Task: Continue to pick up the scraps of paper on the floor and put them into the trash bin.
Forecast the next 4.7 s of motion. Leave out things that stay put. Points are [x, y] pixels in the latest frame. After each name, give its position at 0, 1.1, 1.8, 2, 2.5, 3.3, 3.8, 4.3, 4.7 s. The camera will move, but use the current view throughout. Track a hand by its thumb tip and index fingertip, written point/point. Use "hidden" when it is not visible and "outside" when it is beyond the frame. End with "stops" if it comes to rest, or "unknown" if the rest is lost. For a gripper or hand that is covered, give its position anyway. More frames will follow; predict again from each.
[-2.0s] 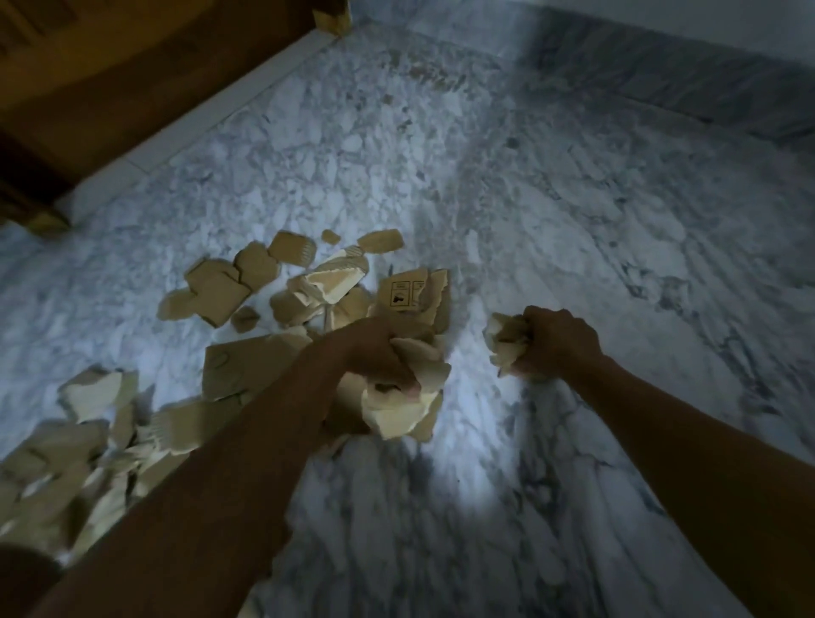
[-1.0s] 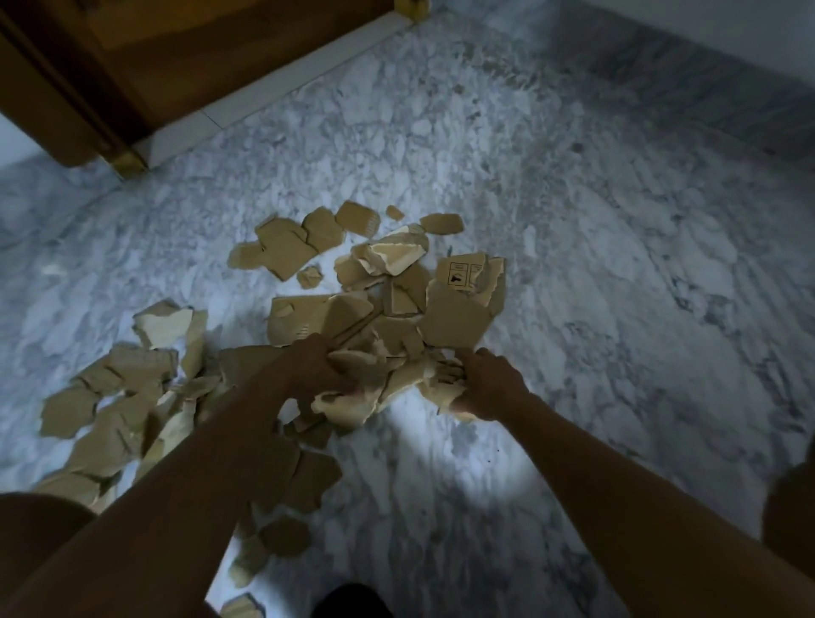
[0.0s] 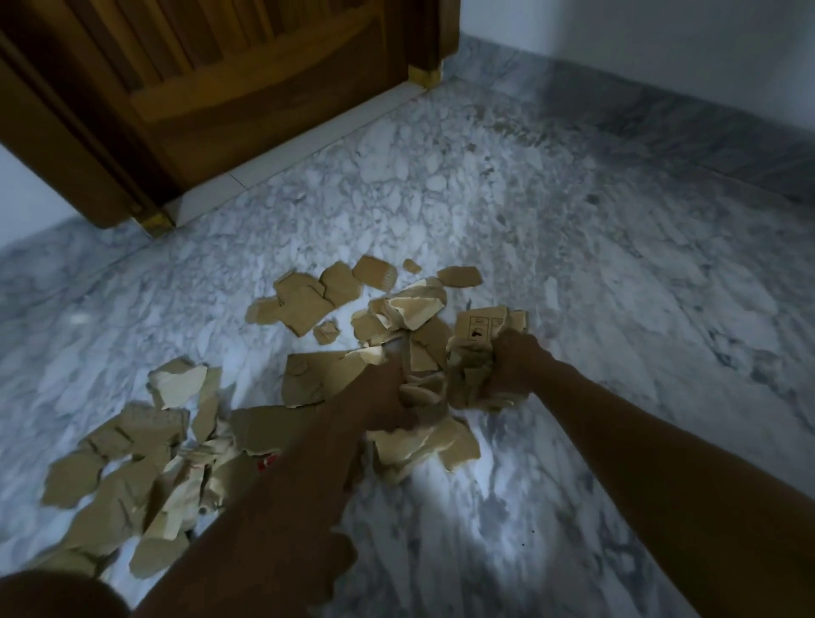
bunch of torn cardboard scraps: [422, 392] [428, 395] [335, 392] [323, 405] [457, 436] [439, 374] [434, 455] [435, 414] [476, 375]
bunch of torn cardboard scraps: [470, 368] [544, 401] [408, 436] [401, 442] [548, 404] [567, 412] [504, 417] [528, 393] [546, 376]
left hand: [411, 423]/[407, 406] [424, 422]/[411, 386] [343, 424]/[329, 374] [328, 440]/[314, 424] [442, 474]/[443, 439] [438, 408]/[427, 386] [436, 504]/[412, 442] [442, 459]/[423, 417] [486, 403]/[475, 387]
right hand: [471, 392]/[485, 372] [542, 422]/[556, 403] [419, 475]/[421, 433] [415, 475]/[409, 434] [559, 430]/[568, 404] [557, 456]/[578, 429] [516, 439]/[529, 416] [517, 427]/[541, 412] [524, 394]/[521, 393]

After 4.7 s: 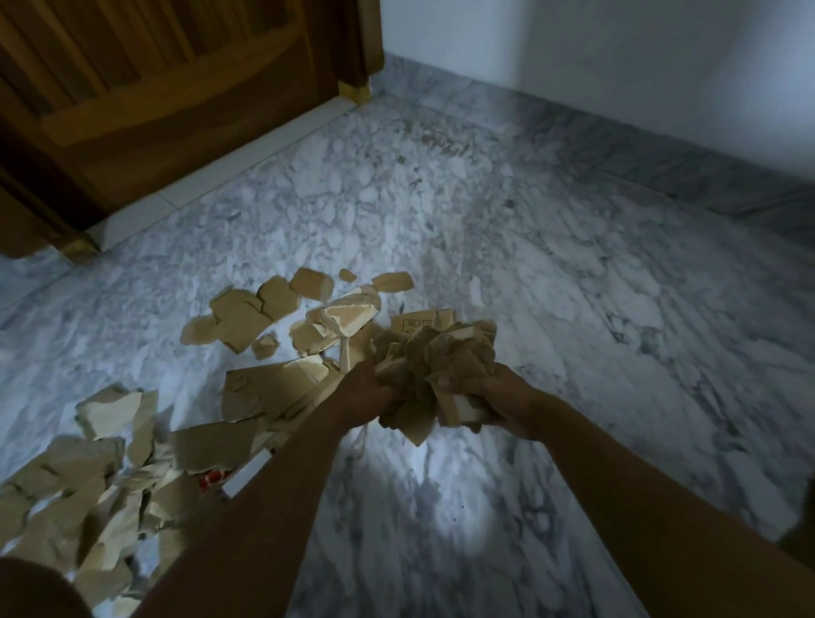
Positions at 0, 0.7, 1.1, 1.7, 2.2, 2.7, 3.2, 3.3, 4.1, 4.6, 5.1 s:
bunch of torn cardboard scraps: [402, 372] [670, 255] outside outside hidden hidden hidden hidden hidden hidden hidden
bunch of torn cardboard scraps: [461, 367] [778, 286] hidden hidden hidden hidden hidden hidden hidden hidden hidden
bunch of cardboard scraps with printed symbol: [418, 321] [418, 321] [418, 321] [418, 321] [418, 321] [418, 321] [418, 321] [418, 321] [428, 328] [362, 302] [356, 313]
bunch of plain cardboard scraps: [442, 339] [442, 339] [442, 339] [442, 339] [442, 339] [442, 339] [442, 339] [442, 339] [444, 339] [441, 324] [383, 279]
left hand: [411, 396]/[403, 383] [716, 224]/[700, 259] outside unknown
right hand: [441, 385]/[444, 384] [753, 295]/[716, 289] unknown

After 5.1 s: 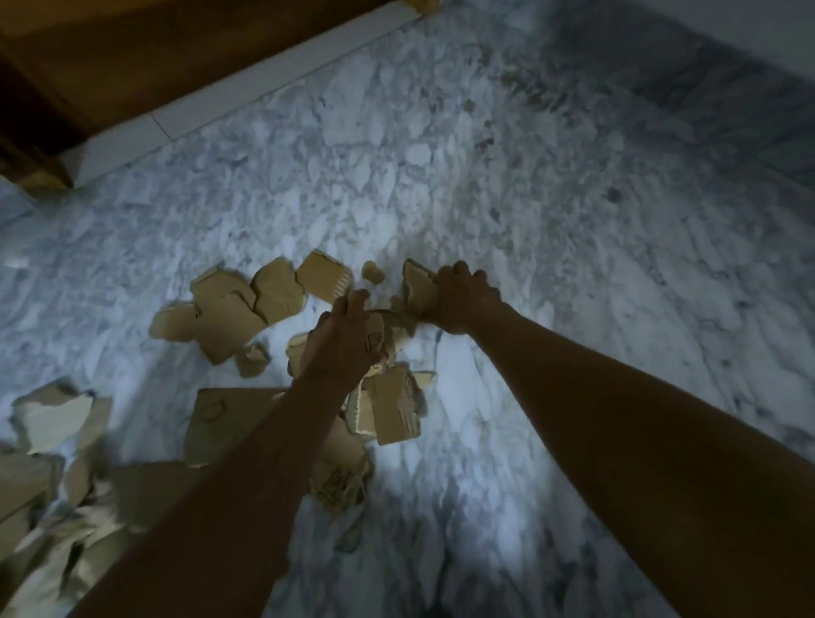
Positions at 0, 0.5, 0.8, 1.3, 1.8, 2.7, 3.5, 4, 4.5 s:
bunch of cardboard scraps with printed symbol: [376, 336] [374, 338] [315, 321] [306, 365] [315, 360] [312, 363] [314, 362] [294, 358] [228, 333]
bunch of plain cardboard scraps: [419, 288] [430, 312] [430, 314] [416, 317] [356, 265] [320, 282] [417, 333] [403, 304] [274, 288]
left hand: [385, 360]/[365, 302] [387, 356]/[368, 328] [318, 335]/[294, 343] [317, 383]/[302, 359] [314, 365]/[300, 334] [331, 378]/[304, 343] [323, 371]/[311, 349] [304, 362]/[285, 340] [243, 358]/[216, 298]
right hand: [430, 314]/[445, 278] [446, 330]/[449, 317] [434, 334]/[448, 323] [401, 337]/[433, 294] [346, 286]/[372, 255] [317, 302]/[346, 256] [414, 355]/[433, 302] [402, 323]/[412, 303] [270, 309]/[280, 275]

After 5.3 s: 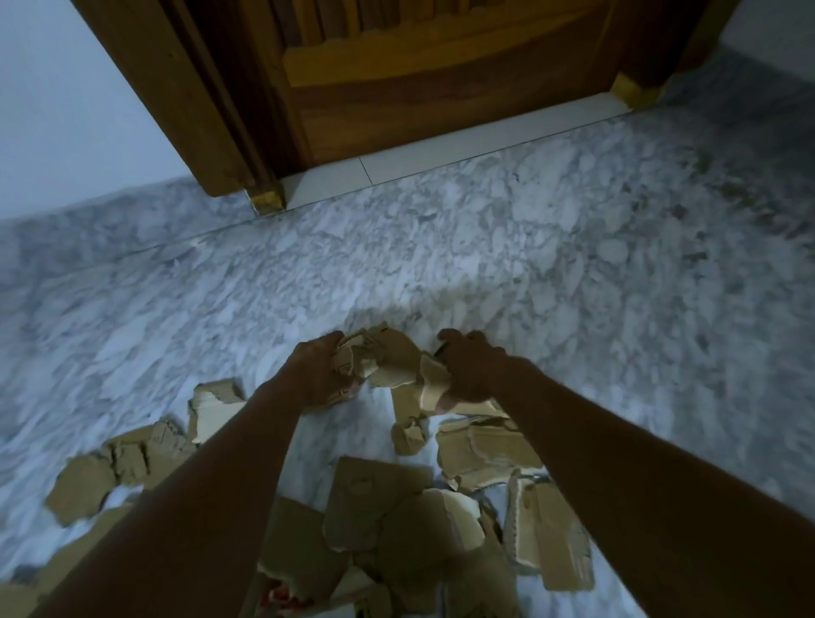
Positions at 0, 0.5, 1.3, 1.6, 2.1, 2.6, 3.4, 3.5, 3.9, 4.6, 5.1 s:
bunch of cardboard scraps with printed symbol: [358, 358] [403, 358] [414, 402] [434, 411] [436, 411] [512, 468] [470, 438] [459, 466] [451, 557] [433, 534] [478, 592]
bunch of plain cardboard scraps: [437, 382] [498, 365] [525, 421] [488, 452] [501, 455] [611, 453] [624, 540] [615, 539] [581, 547] [624, 502] [630, 591]
left hand: [364, 383]/[345, 352] [412, 382]/[391, 358] [420, 423]/[404, 388] [427, 438]/[418, 397] [427, 429]/[422, 395] [512, 509]/[490, 487] [483, 475]/[454, 456] [465, 505]/[436, 487] [429, 572]/[425, 517] [442, 561]/[429, 478] outside/[480, 546]
right hand: [431, 417]/[435, 364] [509, 383]/[499, 338] [534, 459]/[533, 415] [511, 498]/[486, 414] [520, 494]/[510, 418] [632, 496]/[631, 452] [618, 578]/[622, 509] [605, 578]/[623, 504] [544, 560]/[570, 509] [596, 525]/[624, 465] [615, 617]/[650, 568]

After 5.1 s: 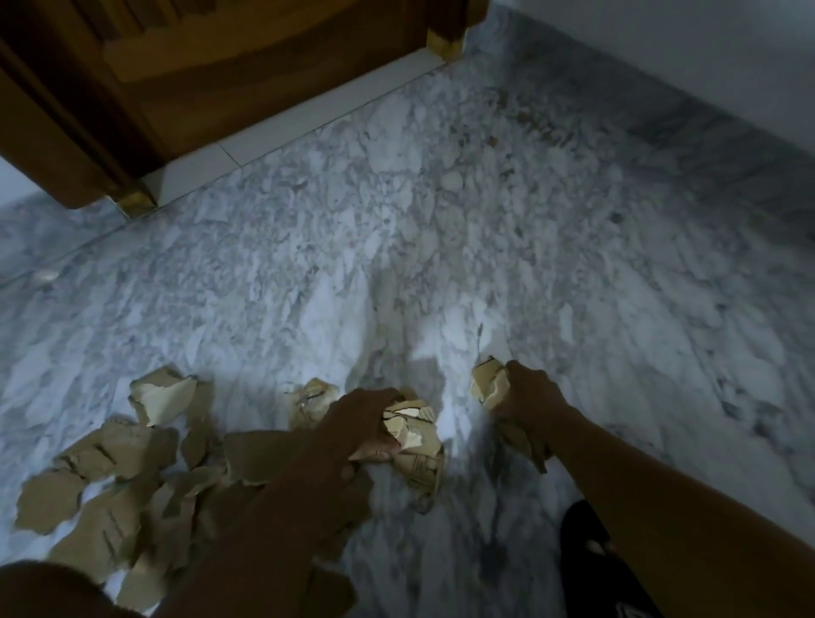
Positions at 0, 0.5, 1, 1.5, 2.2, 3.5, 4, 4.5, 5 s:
bunch of cardboard scraps with printed symbol: [406, 427] [341, 366] [323, 393] [326, 406] [300, 403] [327, 408] [279, 399] [298, 486] [340, 516]
bunch of plain cardboard scraps: [497, 392] [441, 405] [412, 414] [421, 441] [420, 404] [415, 433] [427, 445] [419, 446] [426, 453]
left hand: [400, 453]/[402, 403] [357, 385]/[326, 369] [338, 413]/[315, 389] [336, 427]/[317, 408] [316, 418]/[295, 413] [329, 411]/[311, 405] [304, 417]/[287, 386] [305, 506]/[271, 447] [343, 545]/[314, 487]
right hand: [490, 408]/[506, 376] [420, 420]/[429, 389] [391, 428]/[413, 385] [406, 467]/[422, 424] [393, 411]/[413, 373] [403, 440]/[419, 399] [399, 450]/[436, 410] [399, 461]/[432, 402] [432, 470]/[444, 443]

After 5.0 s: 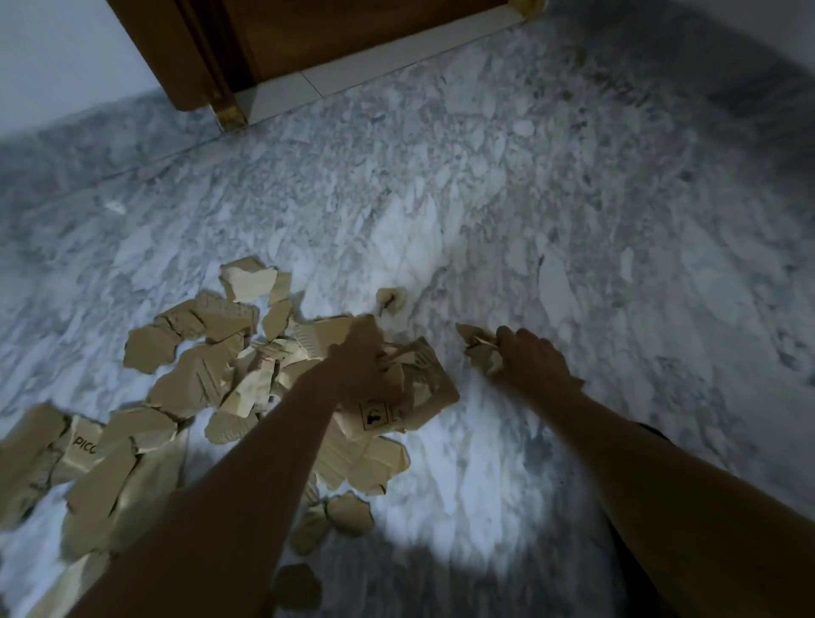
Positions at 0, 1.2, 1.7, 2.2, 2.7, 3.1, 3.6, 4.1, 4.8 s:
bunch of cardboard scraps with printed symbol: [407, 385] [325, 362] [412, 371] [430, 378] [536, 314] outside hidden hidden hidden
bunch of plain cardboard scraps: [485, 352] [376, 304] [483, 313] [525, 362] [621, 347] outside hidden hidden hidden
left hand: [413, 401]/[383, 363] [323, 375]/[308, 373] [407, 389]/[391, 379] [421, 402]/[413, 376] [564, 339]/[558, 303] outside unknown
right hand: [490, 366]/[503, 346] [389, 324]/[386, 296] [482, 332]/[491, 302] [525, 361]/[536, 352] [624, 321]/[629, 312] outside unknown

